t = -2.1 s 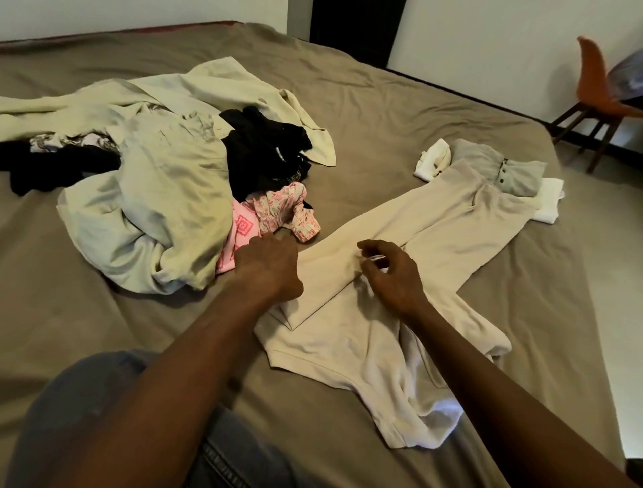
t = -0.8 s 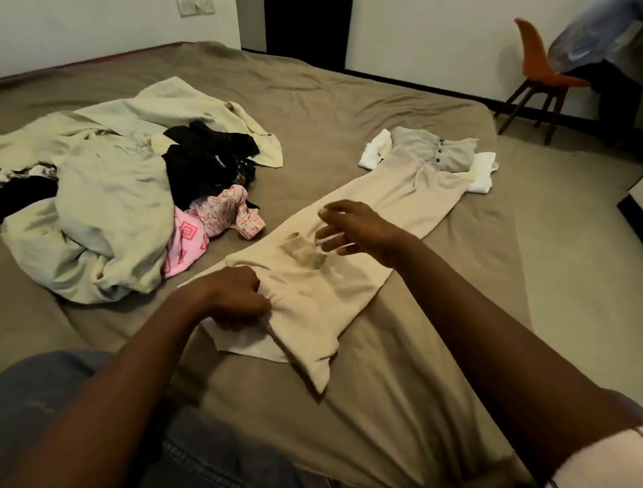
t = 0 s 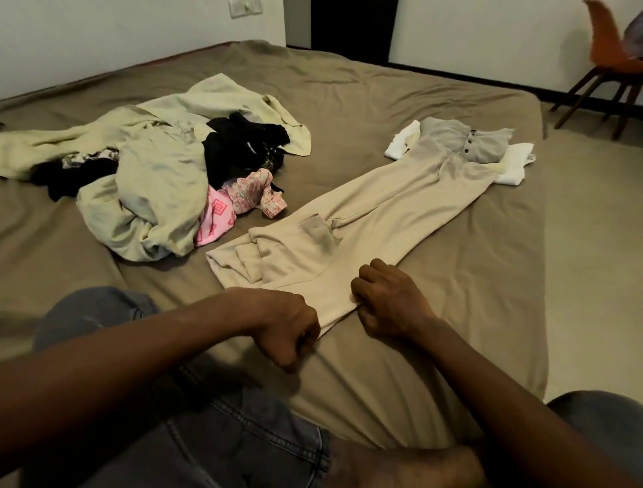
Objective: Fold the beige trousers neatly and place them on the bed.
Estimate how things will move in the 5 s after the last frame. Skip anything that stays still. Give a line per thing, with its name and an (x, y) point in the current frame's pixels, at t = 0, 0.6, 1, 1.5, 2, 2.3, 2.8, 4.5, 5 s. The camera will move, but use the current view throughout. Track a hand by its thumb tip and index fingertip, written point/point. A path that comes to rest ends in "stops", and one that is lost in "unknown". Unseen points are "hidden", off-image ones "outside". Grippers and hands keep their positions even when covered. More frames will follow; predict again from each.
beige long garment: (352, 231) (352, 221) (335, 234) (331, 229) (342, 235) (340, 241) (346, 223) stops
left hand: (292, 364)/(291, 352) (287, 236)/(267, 233) (270, 230)/(267, 221) (264, 206)/(263, 196) (252, 223)/(257, 214) (251, 218)/(260, 211) (278, 225)/(265, 229) (216, 310)/(226, 298) (241, 240)/(228, 240)
right hand: (362, 303)/(365, 298) (327, 220)/(331, 216) (329, 199)/(328, 207) (240, 314)/(272, 309) (313, 218)/(312, 216) (325, 218)/(317, 210) (341, 238)/(344, 227) (257, 354)/(268, 348) (279, 255)/(277, 255)

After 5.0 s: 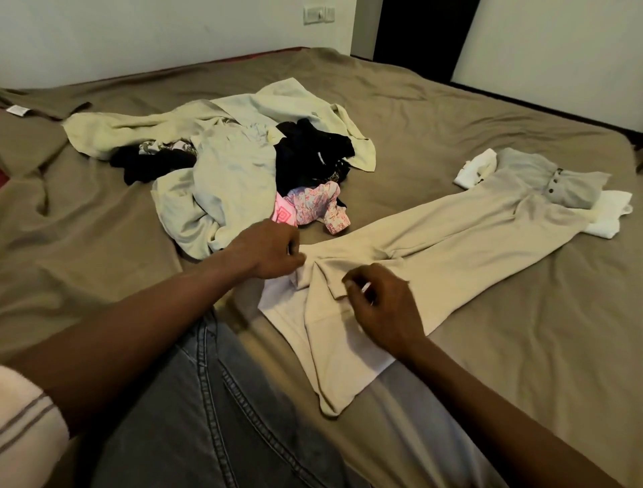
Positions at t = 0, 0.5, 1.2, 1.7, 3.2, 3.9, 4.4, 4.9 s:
beige long garment: (427, 262) (424, 254) (467, 261) (470, 253) (416, 267) (408, 268) (390, 287) (378, 291)
left hand: (305, 257)/(292, 256) (302, 245)/(303, 235) (495, 180)/(493, 171) (510, 186)/(511, 174) (459, 206)/(470, 206) (402, 191)/(415, 189) (440, 246)/(445, 232) (406, 230)/(428, 222)
right hand: (347, 283)/(345, 282) (363, 247)/(364, 245) (565, 214)/(592, 230) (574, 207)/(584, 217) (517, 237)/(521, 239) (490, 250)/(490, 229) (447, 261)/(454, 240) (462, 275)/(472, 279)

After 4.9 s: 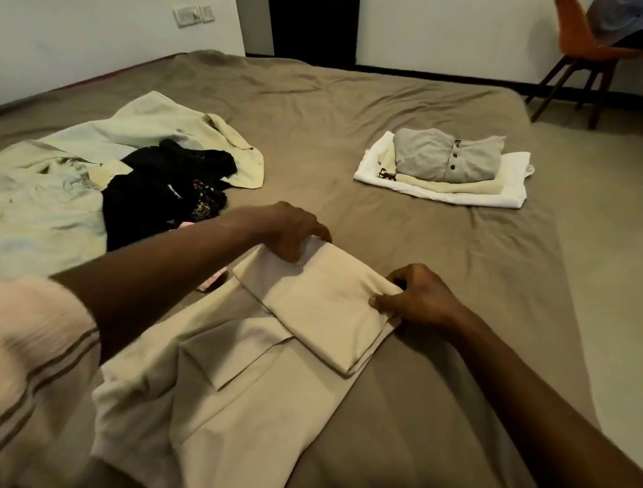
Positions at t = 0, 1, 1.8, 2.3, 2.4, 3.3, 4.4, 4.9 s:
beige long garment: (276, 347) (322, 297) (318, 301) (333, 269) (327, 334) (329, 340) (333, 334) (337, 331)
left hand: (298, 257)/(325, 238) (223, 334)/(246, 310) (269, 267)/(268, 215) (233, 297)/(240, 277) (226, 371)/(244, 357) (273, 265)/(280, 269) (266, 267)/(275, 269) (254, 298)/(241, 304)
right hand: (368, 301)/(383, 300) (339, 397)/(334, 383) (353, 298)/(360, 260) (413, 343)/(396, 326) (397, 421)/(386, 405) (350, 324)/(366, 332) (296, 258)/(303, 264) (425, 363)/(430, 399)

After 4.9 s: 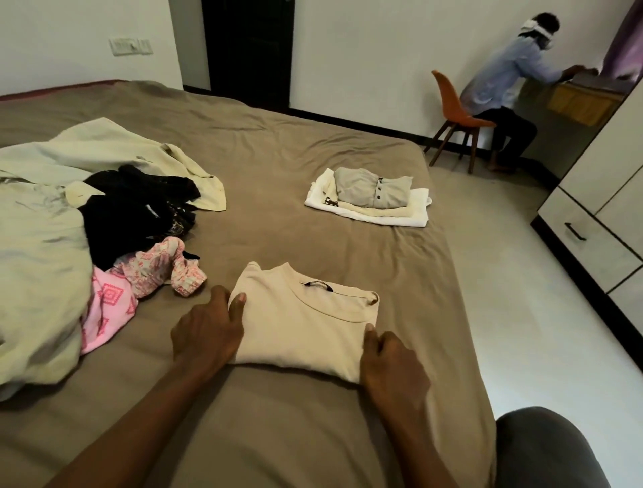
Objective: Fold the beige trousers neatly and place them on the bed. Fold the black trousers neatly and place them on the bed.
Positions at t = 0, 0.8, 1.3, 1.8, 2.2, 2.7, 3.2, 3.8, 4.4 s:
beige long garment: (303, 322) (321, 278) (377, 169) (373, 185) stops
black trousers: (129, 223) (129, 223) (129, 223) (129, 223) (129, 223) (142, 211) (224, 153) outside (357, 203)
left hand: (240, 294)/(226, 303) (292, 252)/(283, 243) (358, 154)/(345, 155) (323, 185)/(309, 171) (72, 258)/(40, 243) (82, 257)/(57, 236) (161, 176)/(145, 151) outside (322, 119)/(322, 123)
right hand: (372, 327)/(377, 355) (361, 267)/(360, 260) (410, 157)/(416, 157) (401, 189)/(420, 178) (204, 224)/(202, 216) (147, 181)/(138, 173) (287, 11)/outside unknown

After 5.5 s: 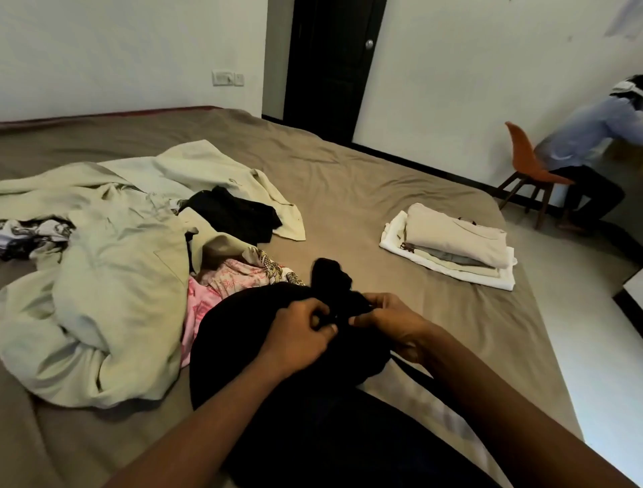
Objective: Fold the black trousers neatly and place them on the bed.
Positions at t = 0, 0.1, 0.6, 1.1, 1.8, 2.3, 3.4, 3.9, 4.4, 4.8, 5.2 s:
black trousers: (316, 402) (319, 395) (322, 405) (328, 430) (331, 420) (321, 421) outside hidden (468, 274) (380, 429) outside
left hand: (341, 326)/(333, 309) (309, 290)/(305, 284) (265, 294)/(273, 274) (347, 422)/(335, 345) (301, 373)/(308, 367) (293, 346)/(276, 368) unknown
right hand: (356, 329)/(343, 315) (381, 306)/(373, 295) (393, 293)/(377, 296) (352, 326)/(332, 318) (329, 322)/(325, 294) (383, 289)/(375, 259) unknown

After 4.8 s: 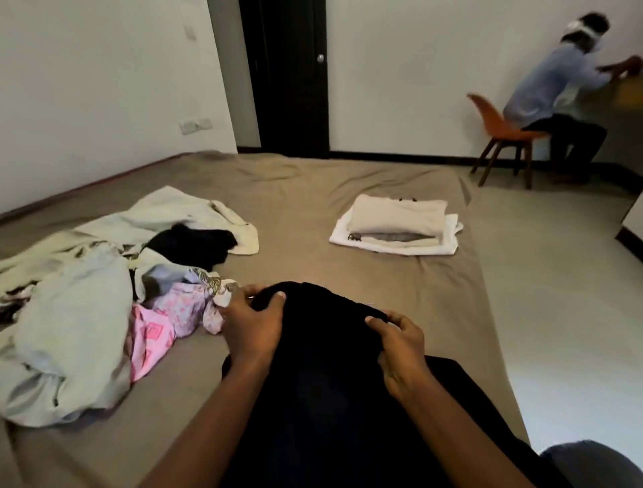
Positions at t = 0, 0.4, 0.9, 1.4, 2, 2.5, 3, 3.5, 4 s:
black trousers: (327, 402) (347, 465) (343, 469) (330, 404) (323, 290) (350, 329) (352, 369) (360, 314) outside
left hand: (282, 293)/(268, 292) (341, 364)/(342, 349) (333, 360)/(337, 338) (340, 291)/(345, 249) (362, 134)/(363, 35) (344, 190)/(342, 187) (298, 293)/(285, 352) (289, 293)/(306, 307) outside
right hand: (363, 323)/(369, 317) (348, 351)/(352, 332) (341, 356)/(346, 329) (340, 287)/(334, 262) (315, 61)/(352, 27) (367, 169)/(373, 155) (369, 198)/(388, 229) (409, 136)/(417, 172) outside

